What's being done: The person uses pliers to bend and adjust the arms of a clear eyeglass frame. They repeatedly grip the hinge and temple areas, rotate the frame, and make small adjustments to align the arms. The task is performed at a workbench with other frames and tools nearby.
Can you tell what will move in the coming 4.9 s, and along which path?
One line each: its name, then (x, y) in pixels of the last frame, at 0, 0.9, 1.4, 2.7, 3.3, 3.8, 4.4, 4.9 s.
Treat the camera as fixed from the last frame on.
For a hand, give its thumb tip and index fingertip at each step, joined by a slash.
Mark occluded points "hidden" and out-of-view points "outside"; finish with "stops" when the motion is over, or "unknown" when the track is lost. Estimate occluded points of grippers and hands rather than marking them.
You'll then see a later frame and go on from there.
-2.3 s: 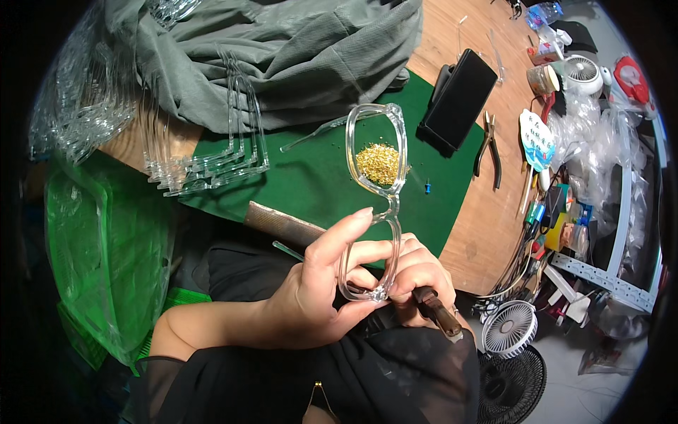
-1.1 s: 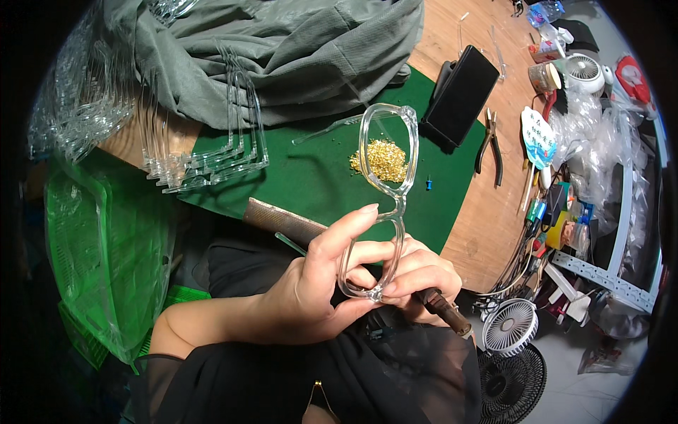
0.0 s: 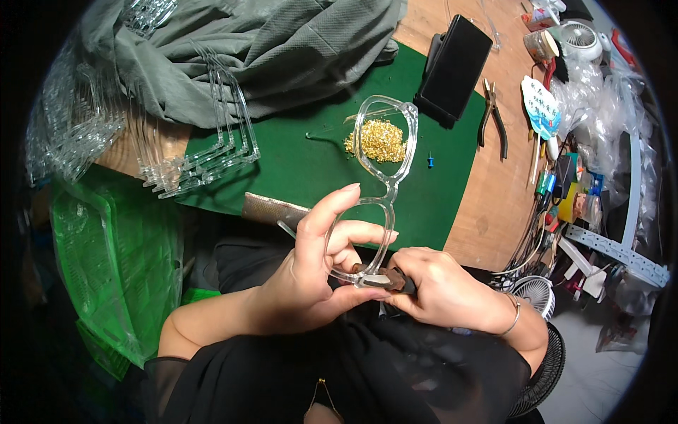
clear eyeglass frame: (388, 192) (380, 170) (330, 212) (312, 153) (359, 121) (334, 145) (356, 221) (364, 255)
rusty pliers with a round jaw and black handles: (400, 282) (405, 306) (377, 296) (390, 295) (391, 210) (377, 205) (385, 175) (378, 175)
left hand: (377, 295)/(354, 185) (390, 258)/(402, 189) (362, 257)/(369, 242) (356, 249)/(314, 167) (370, 257)/(314, 111) (334, 272)/(283, 131) (318, 301)/(329, 181) (361, 274)/(364, 220)
right hand: (380, 298)/(397, 280) (401, 328)/(364, 332) (372, 307)/(339, 322) (375, 327)/(348, 321) (385, 211)/(386, 198) (382, 214)/(378, 185) (384, 184)/(387, 172) (378, 185)/(382, 172)

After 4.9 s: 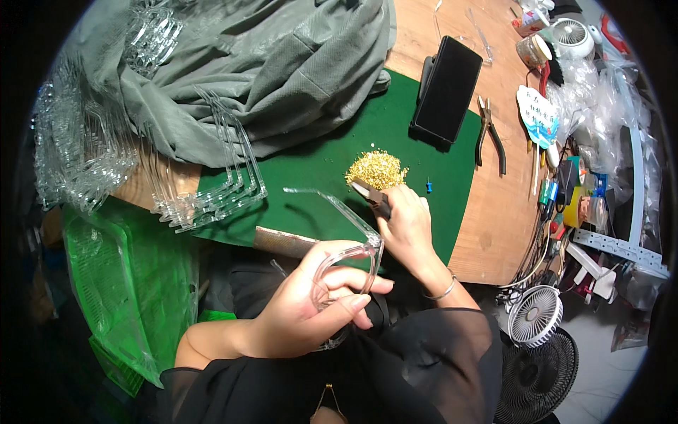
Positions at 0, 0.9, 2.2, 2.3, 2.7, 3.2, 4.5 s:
clear eyeglass frame: (362, 284) (375, 298) (360, 306) (360, 304) (363, 299) (346, 293) (373, 307)
rusty pliers with a round jaw and black handles: (379, 204) (442, 307) (403, 305) (402, 303) (396, 294) (412, 245) (432, 318)
left hand: (360, 301)/(362, 252) (366, 328)/(379, 280) (360, 320)/(368, 290) (358, 320)/(364, 292) (365, 312)/(369, 283) (345, 308)/(348, 260) (371, 333)/(380, 291)
right hand: (379, 213)/(382, 201) (382, 290)/(393, 280) (383, 321)/(385, 312) (381, 320)/(386, 313) (375, 305)/(387, 310) (403, 258)/(407, 245) (381, 290)/(393, 281)

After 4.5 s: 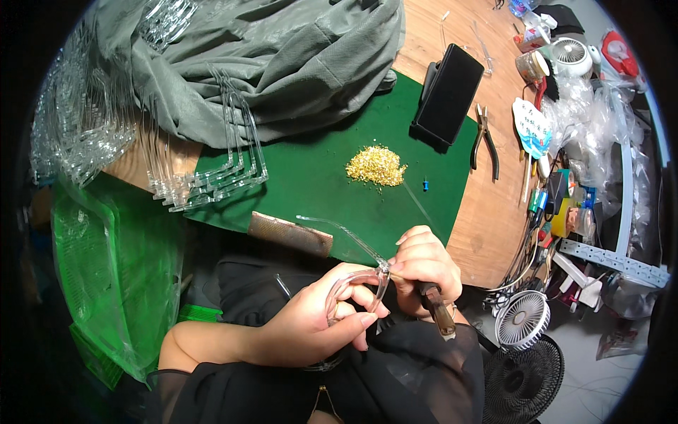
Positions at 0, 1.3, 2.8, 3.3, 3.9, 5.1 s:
clear eyeglass frame: (374, 295) (354, 371) (326, 342) (330, 341) (330, 336) (332, 335)
rusty pliers with a round jaw and black handles: (435, 304) (417, 364) (373, 310) (381, 311) (379, 298) (384, 303)
left hand: (371, 322)/(380, 281) (348, 386)/(364, 353) (323, 358)/(338, 318) (325, 356)/(342, 320) (326, 354)/(339, 315) (330, 353)/(344, 314)
right hand: (385, 275)/(396, 267) (364, 357)/(374, 350) (365, 315)/(366, 306) (348, 318)/(341, 304) (343, 316)/(343, 298) (347, 317)/(347, 301)

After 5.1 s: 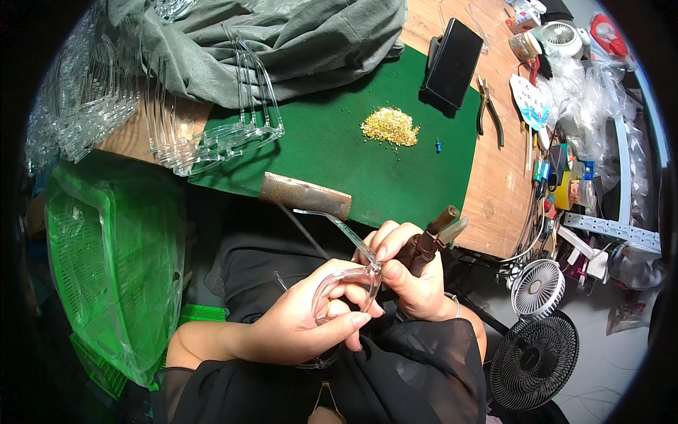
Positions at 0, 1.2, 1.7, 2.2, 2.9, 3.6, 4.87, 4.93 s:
rusty pliers with a round jaw and black handles: (423, 249) (404, 279) (398, 285) (395, 284) (392, 289) stops
left hand: (363, 319)/(374, 275) (350, 317)/(365, 268) (352, 319)/(363, 272) (346, 314)/(361, 278) (352, 312)/(359, 287) (354, 318)/(360, 291) (358, 314)/(362, 291) (359, 313)/(363, 290)
right hand: (384, 269)/(381, 254) (383, 290)/(375, 286) (377, 298)/(372, 290) (379, 301)/(378, 280) (368, 302)/(375, 300) (381, 297)/(376, 277) (368, 302)/(369, 301) (365, 302)/(368, 301)

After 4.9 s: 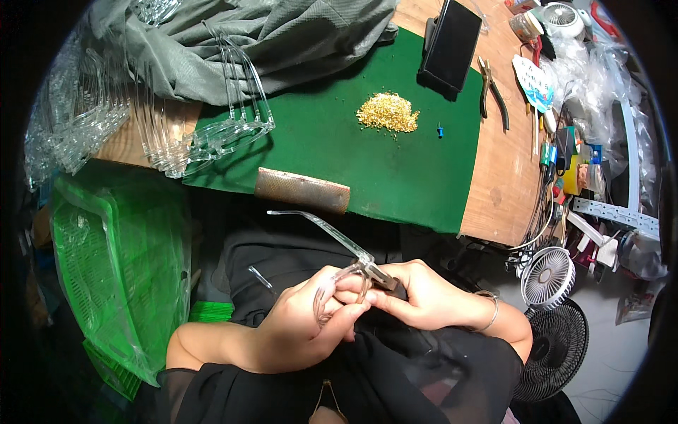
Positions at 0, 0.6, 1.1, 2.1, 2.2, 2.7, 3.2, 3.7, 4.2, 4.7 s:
clear eyeglass frame: (358, 290) (319, 320) (309, 321) (351, 202) (357, 204) (370, 204) (371, 207) (367, 204) (337, 186) (331, 195)
rusty pliers with a round jaw and black handles: (393, 285) (419, 261) (416, 270) (424, 276) (421, 285) (413, 298) (410, 293) (413, 294) (422, 270) (426, 249)
left hand: (358, 311)/(363, 287) (350, 336)/(367, 311) (340, 326)/(360, 303) (359, 161)/(387, 144) (365, 167)/(382, 146) (391, 167)/(396, 155) (389, 168)/(395, 164) (386, 163)/(396, 163) (330, 144)/(356, 122) (349, 166)/(348, 122)
right hand: (366, 298)/(369, 296) (393, 277)/(385, 254) (378, 300)/(368, 279) (393, 293)/(388, 277) (401, 302)/(394, 290) (400, 319)/(397, 297) (393, 311)/(406, 297) (397, 315)/(392, 301) (401, 286)/(394, 275) (397, 262)/(390, 256)

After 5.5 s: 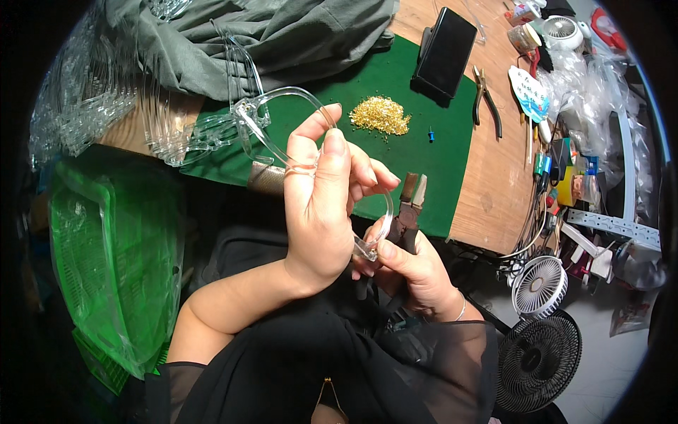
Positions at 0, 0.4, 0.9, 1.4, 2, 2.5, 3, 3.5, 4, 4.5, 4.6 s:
clear eyeglass frame: (322, 174) (324, 176) (328, 177) (330, 177) (334, 182) (340, 186) (326, 174) (319, 174) stops
rusty pliers with a round jaw and black handles: (405, 224) (407, 225) (412, 230) (411, 228) (413, 271) (399, 285) (417, 256) (408, 236) (415, 236) stops
left hand: (327, 138)/(345, 108) (330, 136)/(348, 112) (340, 139)/(354, 112) (341, 137)/(358, 116) (337, 134)/(365, 125) (342, 137)/(369, 129) (316, 122)/(352, 113) (331, 133)/(342, 103) (338, 134)/(341, 100) (332, 132)/(339, 101) (333, 132)/(341, 102)
right hand: (382, 243)/(370, 246) (383, 242)/(368, 249) (377, 249)/(374, 248) (380, 249)/(370, 248) (392, 286)/(387, 275) (380, 303)/(378, 282) (398, 280)/(391, 268) (377, 252)/(367, 254) (380, 247)/(369, 246) stops

